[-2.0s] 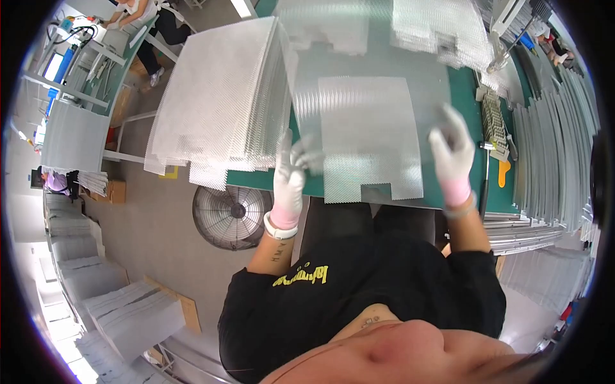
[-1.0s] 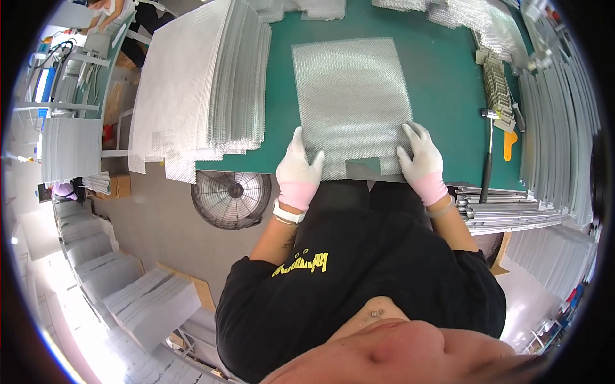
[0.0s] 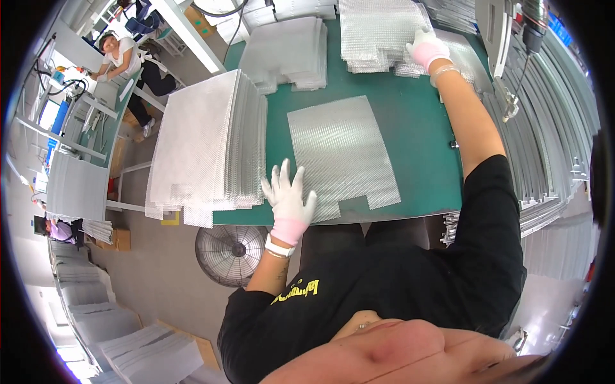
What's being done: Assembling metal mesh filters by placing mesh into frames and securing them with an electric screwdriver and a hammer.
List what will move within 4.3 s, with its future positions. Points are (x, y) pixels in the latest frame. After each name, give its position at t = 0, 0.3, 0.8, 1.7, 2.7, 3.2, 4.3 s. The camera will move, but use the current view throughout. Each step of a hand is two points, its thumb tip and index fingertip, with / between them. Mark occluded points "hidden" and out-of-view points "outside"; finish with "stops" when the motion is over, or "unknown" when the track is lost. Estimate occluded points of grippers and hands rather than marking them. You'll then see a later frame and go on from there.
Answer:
coarse metal mesh sheet: (382, 31) (382, 29) (387, 24) (386, 19) (335, 167) (340, 157) (339, 157)
left hand: (312, 193)/(301, 169) (318, 201)/(303, 176) (320, 202)/(307, 180) (329, 182)/(322, 164) (317, 210)/(286, 187) (320, 191)/(291, 168) (318, 193)/(309, 170)
right hand: (412, 43)/(420, 37) (412, 11)/outside (430, 18)/(430, 8) (449, 48)/(448, 35) (391, 192)/(390, 170) (391, 182)/(392, 162) (357, 146)/(354, 136)

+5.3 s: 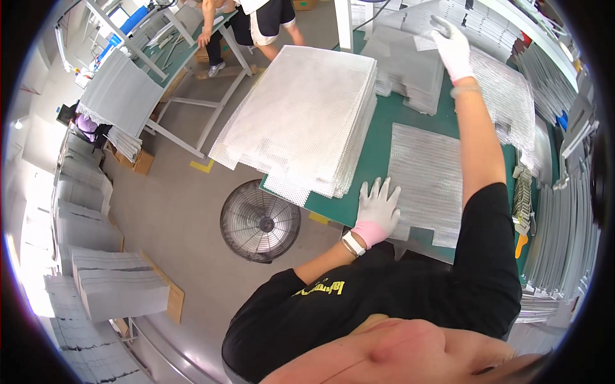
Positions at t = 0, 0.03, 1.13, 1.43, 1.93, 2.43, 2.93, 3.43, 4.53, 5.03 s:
fine metal mesh sheet: (406, 56) (406, 48) (460, 126) (434, 173) (434, 182) (426, 184) (423, 178) (421, 182) stops
left hand: (397, 210)/(397, 186) (396, 210)/(396, 186) (387, 188)/(387, 167) (385, 226)/(368, 200) (392, 213)/(377, 183) (388, 214)/(374, 184) (385, 216)/(372, 187) (386, 217)/(369, 187) (365, 217)/(361, 191) (373, 221)/(371, 193)
right hand: (433, 32)/(438, 17) (437, 32)/(439, 18) (515, 153)/(508, 136) (464, 234)/(470, 216) (458, 228)/(463, 213) (450, 228)/(455, 213) (446, 230)/(453, 214) (449, 228)/(456, 213) (525, 143)/(536, 151) (539, 134)/(550, 153)

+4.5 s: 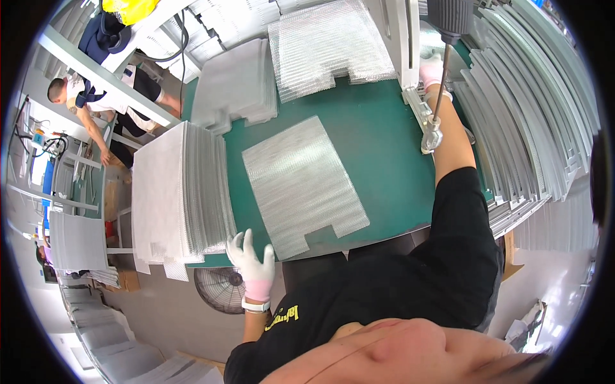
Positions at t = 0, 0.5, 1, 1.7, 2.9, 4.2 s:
coarse metal mesh sheet: (430, 46) (418, 49) (423, 35) (267, 124) (262, 113) (292, 67)
left hand: (268, 249)/(248, 232) (275, 249)/(254, 231) (280, 250)/(262, 232) (282, 234)/(270, 217) (273, 207)/(284, 194) (269, 206)/(285, 194)
right hand: (401, 58)/(423, 55) (410, 38)/(439, 45) (424, 10)/(446, 22) (333, 235)/(344, 182) (282, 121)/(266, 95) (351, 52)/(338, 17)

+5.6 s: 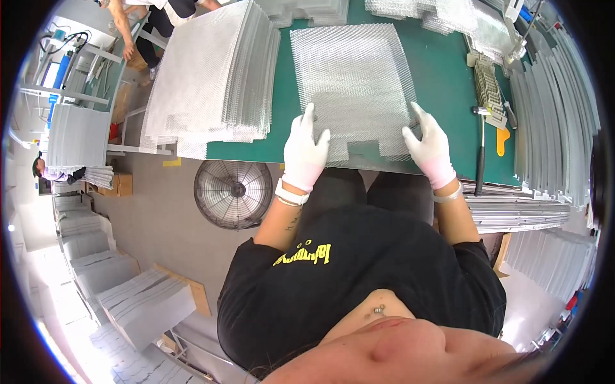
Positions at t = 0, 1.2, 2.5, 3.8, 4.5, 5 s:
layered metal mesh stack: (354, 98) (355, 96) (358, 116) (354, 120) (352, 120) (362, 137)
grey-green plastic latch: hidden hidden (373, 191) (362, 183) (365, 184) (392, 196)
left hand: (327, 133)/(309, 104) (323, 131)/(312, 102) (347, 174)/(356, 177) (359, 185)/(365, 187) (358, 204)/(364, 199) (391, 177)/(401, 149)
right hand: (408, 129)/(414, 102) (405, 122)/(405, 108) (373, 193)/(366, 190) (368, 181)/(367, 188) (379, 184)/(371, 181) (411, 185)/(397, 180)

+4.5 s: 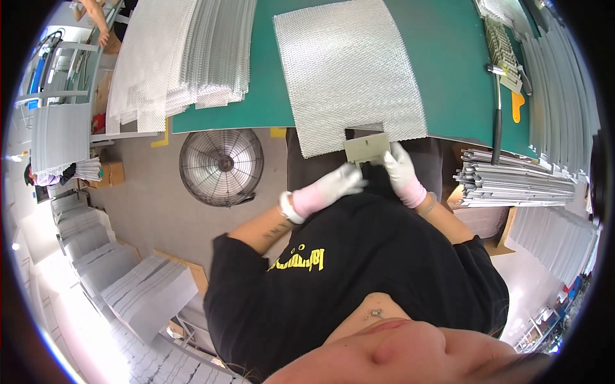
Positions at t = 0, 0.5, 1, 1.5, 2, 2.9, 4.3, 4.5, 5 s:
layered metal mesh stack: (348, 75) (360, 94) (363, 99) (369, 83) (360, 48) stops
grey-green plastic latch: (367, 148) (399, 163) (403, 165) (386, 149) (377, 132) (359, 100) stops
aluminium frame strip: hidden hidden hidden hidden hidden (443, 186) (413, 138) (407, 128) (414, 141)
left hand: (359, 172)/(365, 166) (397, 140)/(408, 108) (399, 149)/(408, 119) (388, 130)/(407, 112) (372, 120)/(385, 97) (430, 188)/(454, 178) (298, 52)/(277, 33) (314, 32)/(294, 24) (377, 135)/(392, 140)
right hand: (382, 149)/(372, 145) (419, 150)/(402, 144) (406, 151)/(399, 150) (369, 154)/(357, 168) (481, 186)/(479, 176) (391, 198)/(394, 195) (401, 49)/(417, 36) (404, 50)/(418, 35) (404, 109)/(406, 93)

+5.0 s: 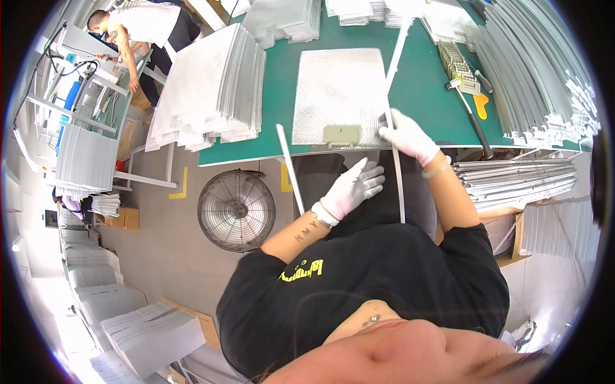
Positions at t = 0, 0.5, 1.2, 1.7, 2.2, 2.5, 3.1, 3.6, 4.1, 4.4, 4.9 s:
layered metal mesh stack: (341, 96) (342, 77) (344, 74) (342, 83) (346, 81) (354, 77) (365, 75) (354, 81) (347, 81) (346, 75) (330, 62)
grey-green plastic latch: (342, 134) (341, 111) (342, 105) (355, 114) (363, 115) (378, 114) (389, 113) (373, 115) (360, 115) (360, 114) (355, 123)
aluminium frame strip: (396, 158) (401, 153) (405, 156) (425, 150) (427, 146) (438, 145) (446, 147) (430, 150) (421, 154) stops
left hand: (363, 157)/(377, 161) (376, 102)/(385, 104) (384, 98)/(390, 95) (398, 108)/(404, 109) (246, 191)/(246, 186) (239, 216)/(223, 214) (234, 219)/(220, 217) (291, 159)/(286, 147) (314, 128)/(303, 108) (306, 127)/(287, 105) (288, 139)/(279, 124)
right hand: (382, 133)/(383, 122) (401, 145)/(402, 125) (399, 154)/(404, 132) (404, 107)/(404, 99) (405, 103)/(408, 106) (420, 103)/(420, 105) (430, 102)/(430, 107) (415, 106)/(414, 106) (406, 108)/(403, 103) (407, 105)/(403, 101) (408, 108)/(403, 94)

